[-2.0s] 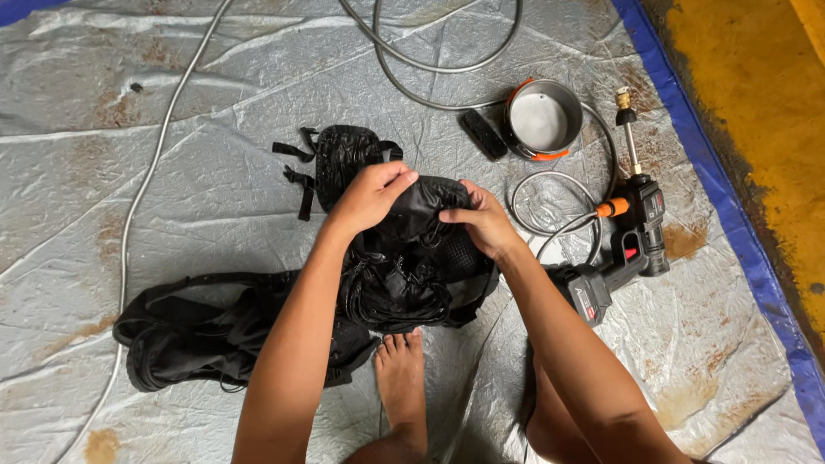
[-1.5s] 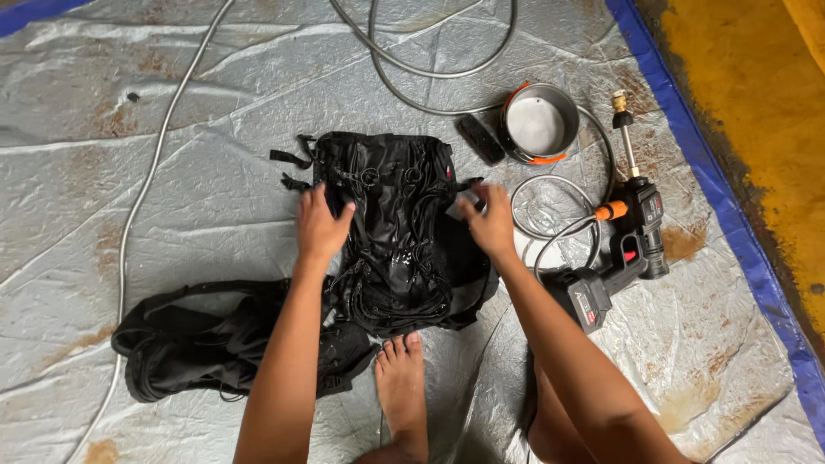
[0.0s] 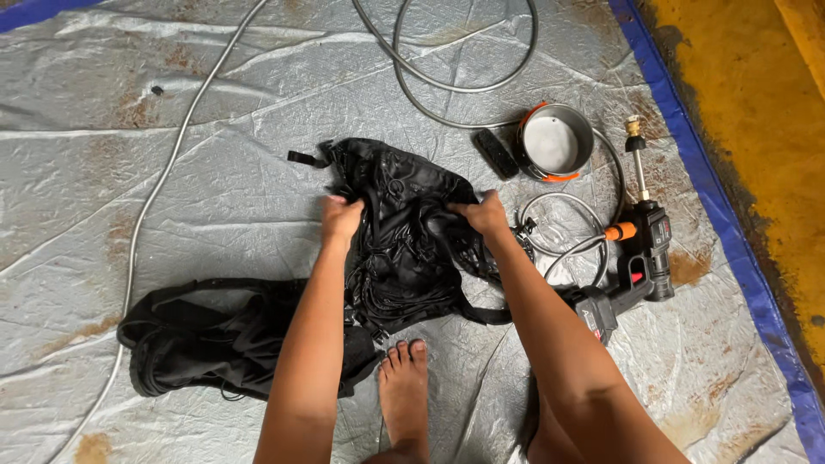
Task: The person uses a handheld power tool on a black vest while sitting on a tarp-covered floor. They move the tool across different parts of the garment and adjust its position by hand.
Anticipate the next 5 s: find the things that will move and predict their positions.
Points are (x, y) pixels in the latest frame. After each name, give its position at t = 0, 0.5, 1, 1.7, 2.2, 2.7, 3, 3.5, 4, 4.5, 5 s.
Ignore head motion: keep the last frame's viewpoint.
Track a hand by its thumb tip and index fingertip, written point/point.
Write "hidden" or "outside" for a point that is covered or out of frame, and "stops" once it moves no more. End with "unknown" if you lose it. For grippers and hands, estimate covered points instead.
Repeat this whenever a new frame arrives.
wet black vest with straps: (402, 232) (414, 218) (421, 205) (400, 197) (379, 189) (378, 202) (372, 197) (377, 195) (381, 196) (374, 193) (371, 196)
black scrub brush: (495, 153) (495, 153) (495, 153) (495, 153) (495, 153) (459, 189) (413, 186) (483, 189) (486, 258) (497, 246) (520, 235)
left hand: (366, 203)/(352, 203) (253, 204)/(234, 196) (423, 277)/(428, 237) (445, 272)/(443, 220) (399, 257)/(402, 205) (446, 302)/(442, 264) (457, 300)/(437, 282) (443, 300)/(434, 268) (435, 260)/(439, 228) (441, 237)/(442, 208) (431, 288)/(431, 256)
right hand: (447, 206)/(480, 196) (488, 180)/(494, 181) (451, 255)/(466, 231) (454, 254)/(457, 223) (477, 175)/(482, 151) (445, 200)/(452, 184) (399, 200)/(417, 173) (466, 200)/(482, 187) (477, 276)/(488, 253) (484, 257)/(501, 238) (509, 225)/(521, 217)

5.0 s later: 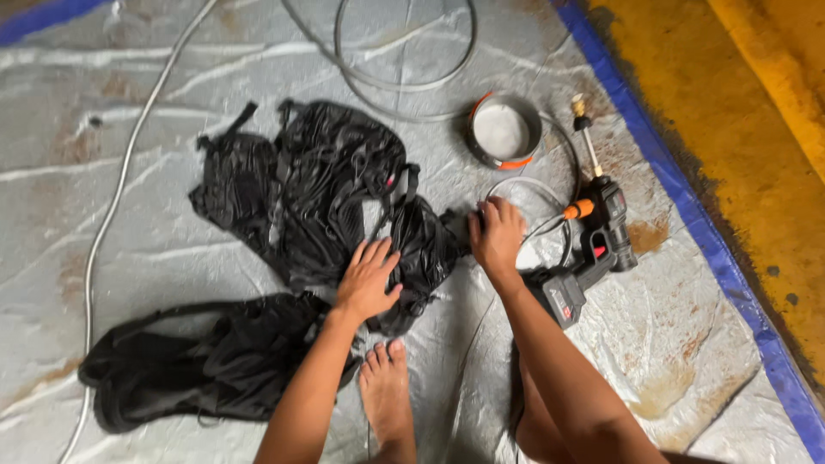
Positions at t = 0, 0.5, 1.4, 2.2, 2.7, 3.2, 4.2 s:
black scrub brush: (480, 224) (440, 221) (476, 236) stops
left hand: (400, 288)/(397, 256) (408, 271)/(405, 231) (419, 281)/(420, 234) (426, 300)/(431, 274) (424, 299)/(433, 274) (422, 295)/(435, 270) (440, 289)/(435, 252)
right hand: (470, 216)/(479, 207) (426, 234)/(432, 224) (468, 249)/(484, 231) (435, 260)/(441, 258) (434, 256)/(441, 255) (440, 250)/(440, 250) (436, 227)/(438, 226)

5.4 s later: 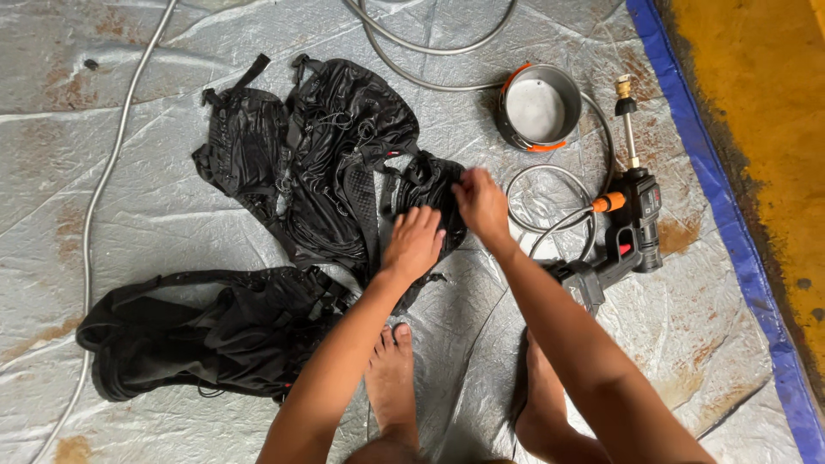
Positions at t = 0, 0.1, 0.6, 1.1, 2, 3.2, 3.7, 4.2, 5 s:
black scrub brush: (496, 220) (496, 220) (496, 220) (496, 220) (452, 212) (503, 138) (485, 173) (496, 119) (506, 118)
metal pot with orange handles: (539, 107) (539, 107) (539, 107) (539, 107) (539, 107) (539, 107) (498, 130) (493, 132) (516, 127)
left hand: (445, 236)/(439, 217) (448, 231)/(431, 210) (403, 210)/(397, 199) (409, 210)/(403, 200) (425, 227)/(441, 190) (446, 242)/(436, 198) (446, 251)/(435, 210) (443, 259)/(435, 217) (442, 257)/(434, 216)
right hand: (454, 189)/(462, 181) (448, 217)/(455, 205) (439, 221)/(441, 203) (441, 226)/(449, 191) (440, 232)/(446, 200) (485, 156)/(503, 140) (460, 192)/(477, 177) (481, 134)/(495, 108) (489, 125)/(505, 110)

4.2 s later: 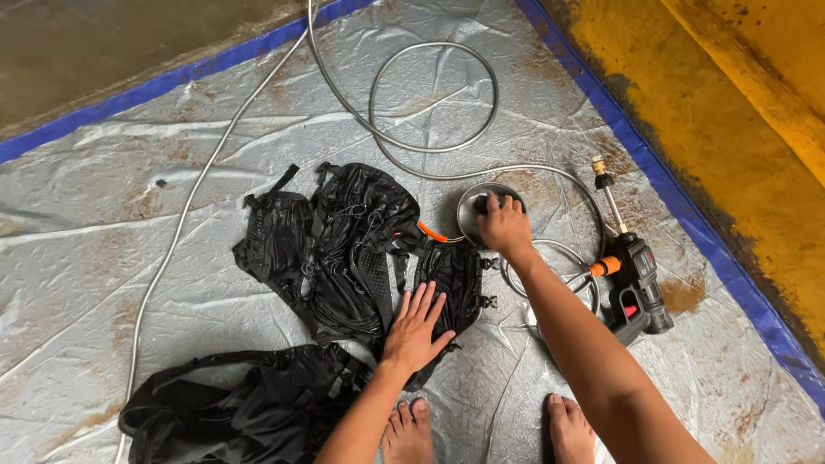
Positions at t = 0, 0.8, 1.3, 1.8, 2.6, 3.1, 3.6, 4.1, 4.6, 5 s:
black scrub brush: (490, 205) (498, 204) (487, 208) (499, 206) (455, 253) (446, 254) (452, 249) (452, 252) (451, 250) (429, 283)
metal pot with orange handles: (491, 214) (510, 209) stops
left hand: (455, 334)/(444, 294) (453, 332)/(443, 293) (453, 332)/(443, 293) (453, 332)/(443, 294) (447, 341)/(450, 317) (441, 341)/(440, 312) stops
right hand: (479, 217)/(490, 195) (485, 210)/(499, 196) (464, 216)/(484, 201) (497, 228)/(493, 201) (459, 268)/(451, 248) (449, 270)/(442, 248) (452, 267)/(444, 245) (455, 270)/(446, 247) (456, 265)/(448, 244) (431, 300)/(416, 286)

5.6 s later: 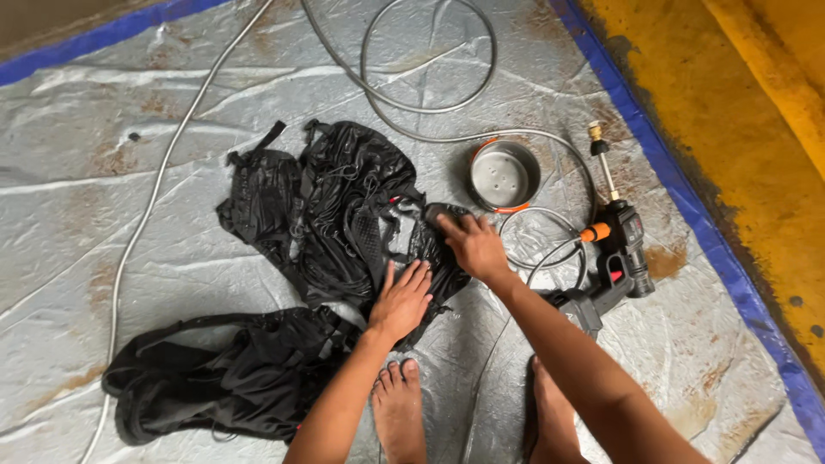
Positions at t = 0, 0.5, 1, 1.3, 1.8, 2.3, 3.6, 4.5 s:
black scrub brush: (446, 222) (448, 212) (418, 223) (418, 225) (424, 215) (419, 225) (420, 210) (417, 244)
left hand: (431, 298)/(430, 274) (436, 289)/(428, 252) (434, 297)/(427, 259) stops
right hand: (447, 240)/(438, 216) (449, 229)/(448, 207) (424, 238)/(411, 219) (425, 240)/(411, 221) (433, 231)/(418, 213) (427, 241)/(413, 223) (438, 234)/(425, 210) (427, 259)/(409, 243)

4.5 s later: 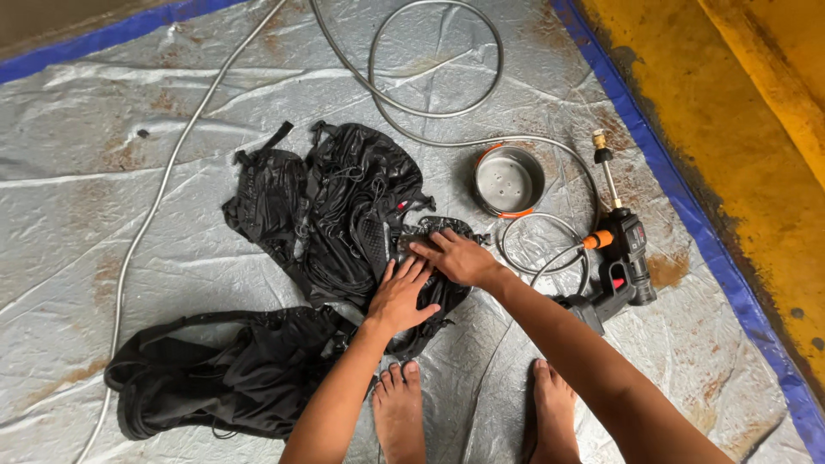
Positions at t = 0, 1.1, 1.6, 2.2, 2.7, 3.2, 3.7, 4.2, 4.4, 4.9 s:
black scrub brush: (423, 247) (437, 226) (449, 220) (460, 214) (462, 228) (466, 258) (439, 232) (455, 227) (458, 240) (442, 256)
left hand: (437, 308)/(430, 268) (436, 314)/(421, 277) (433, 312)/(423, 278) (448, 314)/(425, 259) (470, 279)/(447, 240) (456, 290)/(444, 245) (462, 305)/(436, 265) (462, 308)/(440, 263) (462, 312)/(440, 266) (469, 316)/(437, 271)
right hand: (431, 263)/(414, 246) (448, 246)/(434, 223) (455, 241)/(443, 216) (463, 233)/(461, 209) (464, 249)/(471, 217) (473, 279)/(461, 241) (450, 251)/(441, 217) (464, 245)/(451, 222) (462, 251)/(443, 230) (446, 267)/(426, 257)

